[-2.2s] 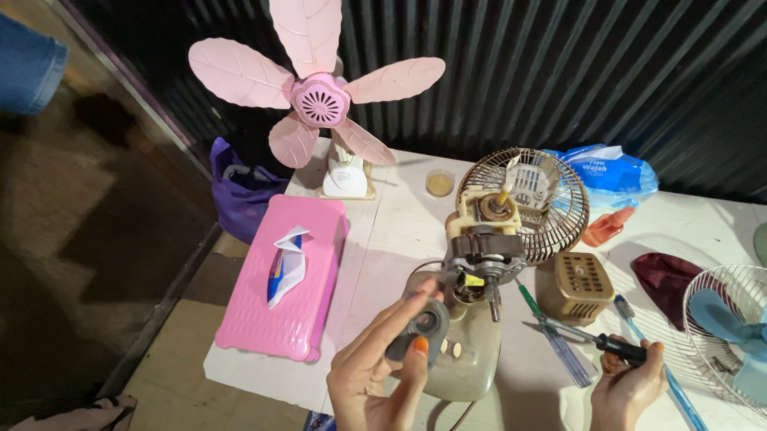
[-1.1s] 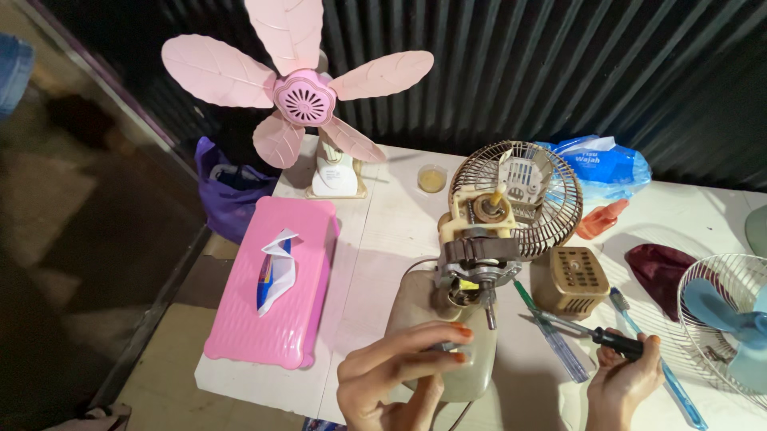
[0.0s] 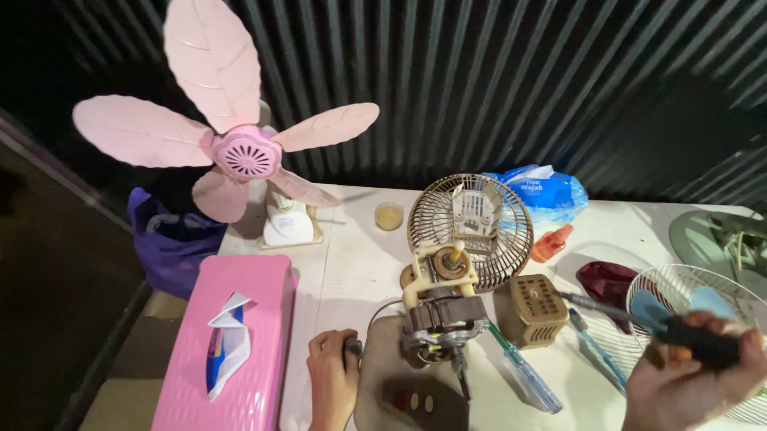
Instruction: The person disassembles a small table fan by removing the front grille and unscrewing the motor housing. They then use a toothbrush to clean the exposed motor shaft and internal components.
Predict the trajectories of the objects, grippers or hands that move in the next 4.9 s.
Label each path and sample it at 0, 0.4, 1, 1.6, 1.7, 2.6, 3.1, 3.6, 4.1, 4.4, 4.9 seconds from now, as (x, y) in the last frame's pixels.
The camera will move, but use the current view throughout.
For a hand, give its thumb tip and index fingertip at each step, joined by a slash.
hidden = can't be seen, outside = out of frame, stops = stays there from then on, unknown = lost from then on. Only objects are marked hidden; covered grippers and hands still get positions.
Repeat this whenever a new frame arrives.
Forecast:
black-handled screwdriver: (665, 329) (556, 374) (512, 360) (501, 365) stops
blue toothbrush: (599, 352) (599, 352) (599, 352) (609, 360) (637, 352) (596, 280) (597, 264) (573, 233) (579, 241) (584, 242) (564, 246)
left hand: (348, 351)/(352, 333) (358, 337)/(360, 324) (356, 331)/(355, 323) (356, 328)/(361, 299) (374, 351)/(354, 304) (427, 347)/(411, 308) (428, 355)/(406, 303) (351, 280)/(348, 264) (420, 269)/(419, 261) (416, 269)/(414, 265) (321, 288)/(326, 278)
right hand: (753, 344)/(710, 342) (560, 368)/(557, 352) (518, 390)/(527, 365) (617, 356)/(629, 340) (624, 352)/(633, 332) (605, 287)/(590, 267) (602, 266)/(584, 269) (590, 234)/(567, 251) (607, 243)/(584, 253) (606, 242)/(583, 254) (582, 249)/(562, 259)

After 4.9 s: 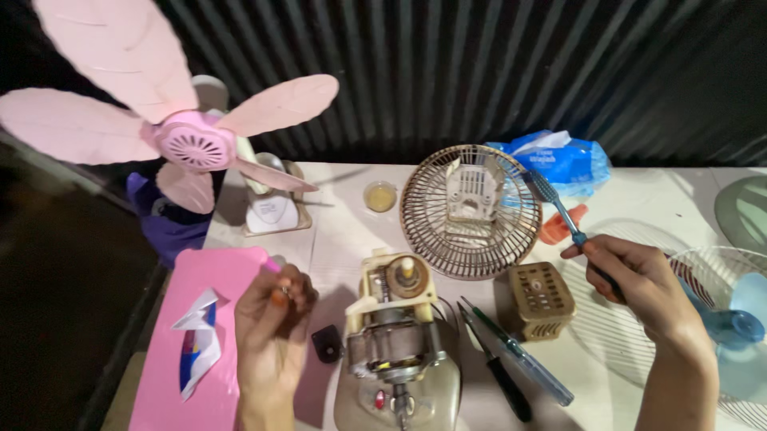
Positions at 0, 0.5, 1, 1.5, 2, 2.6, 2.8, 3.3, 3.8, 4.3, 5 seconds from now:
blue toothbrush: (578, 237) (551, 249) (546, 250) (543, 252) (542, 253) (544, 276) (535, 291) (572, 301) (528, 215) (555, 216) (570, 216)
tiny metal part: (285, 291) (310, 365) (316, 377) (322, 377) (326, 381) hidden hidden hidden hidden hidden hidden
left hand: (279, 295)/(287, 284) (309, 374)/(305, 362) (317, 394)/(304, 375) (335, 381)/(304, 380) (339, 369)/(293, 377) (297, 296)/(281, 297) (314, 294)/(305, 298) (311, 299)/(309, 291) (311, 298)/(305, 286) stops
right hand: (592, 247)/(569, 257) (566, 259)/(548, 265) (562, 261)/(544, 265) (560, 264)/(546, 268) (556, 263)/(544, 265) (559, 288)/(551, 287) (556, 309)/(546, 292) (594, 314)/(584, 296) (549, 218)/(559, 224) (569, 216)/(584, 219) (586, 220)/(594, 220)

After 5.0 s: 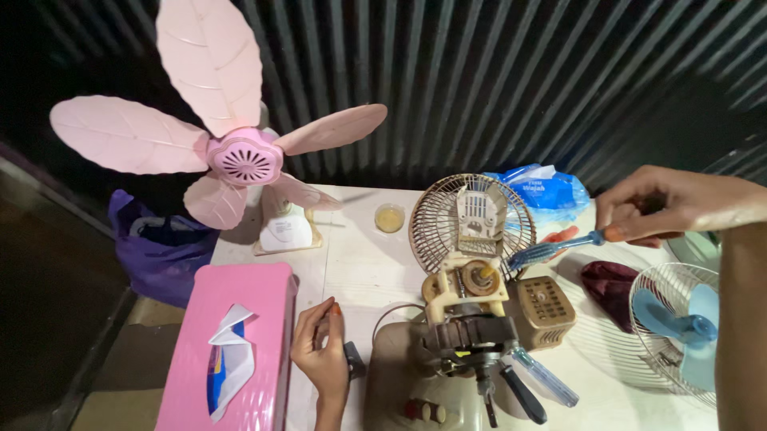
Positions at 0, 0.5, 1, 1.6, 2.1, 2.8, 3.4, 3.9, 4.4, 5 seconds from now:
blue toothbrush: (594, 237) (584, 251) (587, 243) (612, 294) (617, 307) (605, 245) (564, 235) (567, 246) (565, 283) (582, 288)
left hand: (337, 312)/(332, 299) (336, 311)/(332, 298) (336, 311)/(333, 297) (335, 312)/(332, 300) (336, 311)/(333, 299) (413, 377)/(449, 325) (405, 383)/(457, 331) (411, 384)/(455, 330) (414, 387)/(459, 335) (407, 389)/(460, 332)
right hand: (608, 240)/(612, 241) (599, 258)/(591, 251) (609, 245)/(607, 244) (637, 302)/(641, 300) (633, 318)/(633, 316) (627, 248)/(619, 248) (581, 234)/(580, 240) (588, 249)/(575, 248) (587, 292)/(574, 281) (601, 293)/(589, 284)

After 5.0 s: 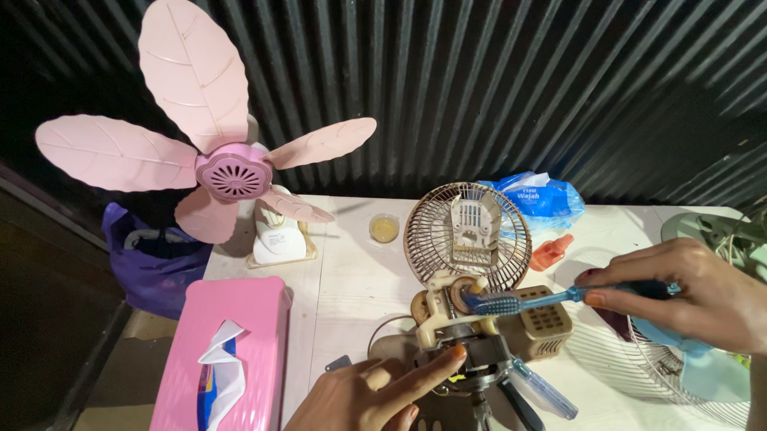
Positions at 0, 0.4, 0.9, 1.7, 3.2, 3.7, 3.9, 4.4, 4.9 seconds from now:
blue toothbrush: (574, 293) (579, 285) (584, 265) (580, 301) (558, 227) (546, 232) (531, 239) (535, 231) (559, 229)
right hand: (593, 299)/(581, 289) (596, 290)/(591, 288) (595, 271)/(587, 277) (597, 310)/(590, 311) (567, 229)/(581, 245) (554, 234)/(593, 232) (542, 235)/(569, 242) (540, 231)/(582, 225) (563, 224)/(568, 235)

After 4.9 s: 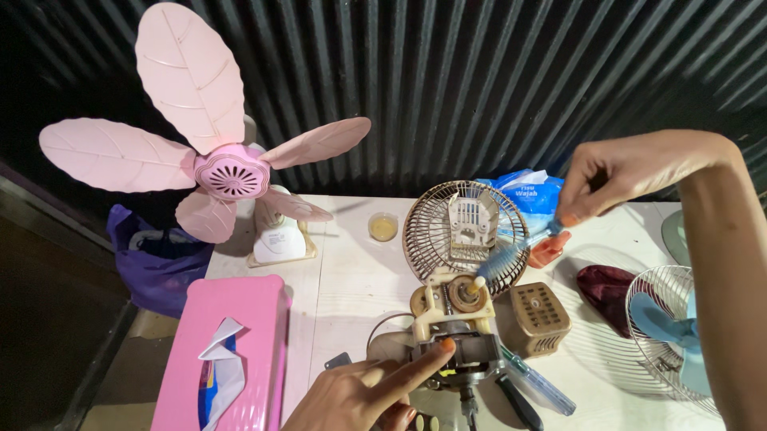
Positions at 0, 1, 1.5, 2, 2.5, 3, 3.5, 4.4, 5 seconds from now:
blue toothbrush: (552, 227) (552, 384) (556, 394) (554, 408) stops
left hand: (402, 406)/(436, 343) outside/(466, 427) outside (480, 430)/(473, 418) outside (428, 326)/(446, 284) (431, 314)/(456, 285) (429, 360)/(449, 263) (439, 376)/(424, 283)
right hand: (560, 222)/(566, 233) (551, 401)/(559, 390) (550, 408)/(555, 391) outside/(495, 426) (551, 408)/(550, 400) (508, 306)/(496, 290) (505, 306)/(492, 286) (512, 302)/(503, 283) (509, 289)/(501, 277)

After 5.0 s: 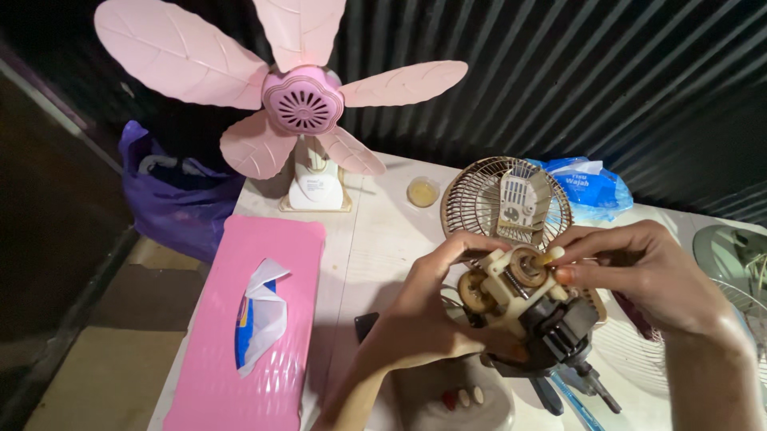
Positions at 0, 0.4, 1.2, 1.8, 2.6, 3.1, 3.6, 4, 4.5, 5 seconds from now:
table fan body with exposed motor: (521, 329) (527, 330) (535, 339) (537, 342) (534, 342) (534, 343) (533, 342) (530, 343) (539, 343) (558, 340)
left hand: (514, 352)/(508, 255) (513, 347)/(516, 249) (503, 345)/(530, 249) (507, 345)/(527, 245) (499, 343)/(520, 244) (502, 345)/(520, 243) (497, 343)/(516, 247) (494, 341)/(518, 245) (502, 335)/(521, 235) (546, 334)/(536, 257)
right hand: (570, 278)/(561, 264) (568, 276)/(564, 268) (567, 283)/(557, 277) (569, 278)/(558, 266) (555, 283)/(555, 268) (571, 292)/(560, 285) (556, 283)/(550, 275) (553, 275)/(559, 261) (567, 281)/(560, 256) (563, 291)/(539, 258)

